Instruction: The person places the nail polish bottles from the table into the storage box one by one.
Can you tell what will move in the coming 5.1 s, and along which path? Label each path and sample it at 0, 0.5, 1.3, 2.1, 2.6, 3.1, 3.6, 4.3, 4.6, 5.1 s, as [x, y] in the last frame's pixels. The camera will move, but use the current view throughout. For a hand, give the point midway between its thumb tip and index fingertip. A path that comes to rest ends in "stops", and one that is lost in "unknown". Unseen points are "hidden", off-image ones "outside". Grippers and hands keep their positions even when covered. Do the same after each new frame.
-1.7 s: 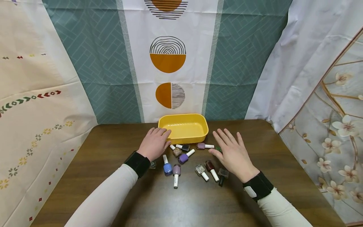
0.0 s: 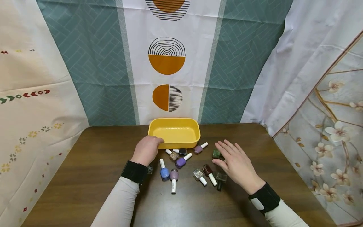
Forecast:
gold glitter nail polish bottle with white cap: [225, 163] [225, 163] [226, 161] [225, 162] [224, 162] [216, 153] [207, 144] [192, 135] [188, 134] [182, 134]
right hand: [213, 153] [222, 154] [225, 159] [225, 160] [225, 159] [217, 151] [209, 144] [194, 135] [190, 133] [182, 133]

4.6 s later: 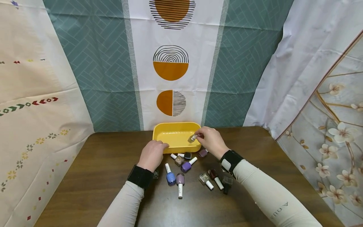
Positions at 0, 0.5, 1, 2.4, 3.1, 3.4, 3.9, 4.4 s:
gold glitter nail polish bottle with white cap: [193, 138] [186, 138] [182, 140] stops
right hand: [194, 137] [186, 137] [183, 138] [188, 142] [187, 142] [186, 140] [185, 137] [195, 140]

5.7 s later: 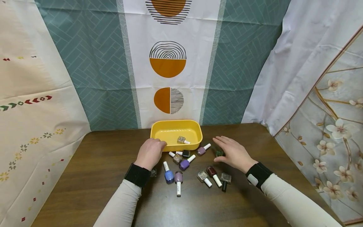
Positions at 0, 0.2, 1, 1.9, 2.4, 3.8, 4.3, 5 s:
right hand: [213, 150] [215, 152] [221, 156] [224, 157] [224, 157] [224, 158] [225, 156] [222, 151]

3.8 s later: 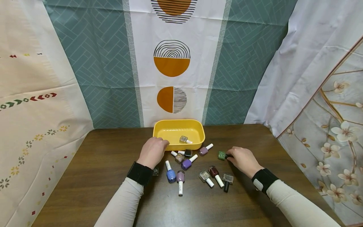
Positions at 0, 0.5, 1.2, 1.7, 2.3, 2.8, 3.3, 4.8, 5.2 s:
green glitter nail polish bottle with black cap: [223, 155] [224, 153] [222, 148] [214, 142] [204, 137] [196, 134] [192, 133] [190, 134] [190, 135]
right hand: [226, 158] [227, 156] [225, 151] [217, 145] [206, 140] [198, 137] [195, 136] stops

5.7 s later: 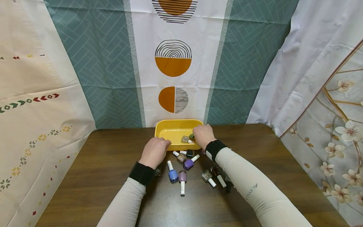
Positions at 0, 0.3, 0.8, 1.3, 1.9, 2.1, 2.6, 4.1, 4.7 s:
right hand: [195, 136] [195, 136] [196, 137] [194, 136] [190, 135] [191, 135] [198, 142] [218, 167] [221, 175]

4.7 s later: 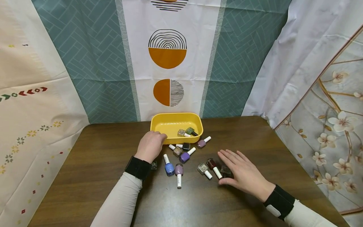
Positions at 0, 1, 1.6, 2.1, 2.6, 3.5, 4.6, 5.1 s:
dark grey glitter nail polish bottle with black cap: [226, 172] [226, 174] [225, 173] [225, 173] [225, 173] [227, 173] [225, 164] [219, 155]
right hand: [217, 168] [218, 174] [219, 173] [219, 173] [219, 174] [221, 173] [220, 164] [214, 155]

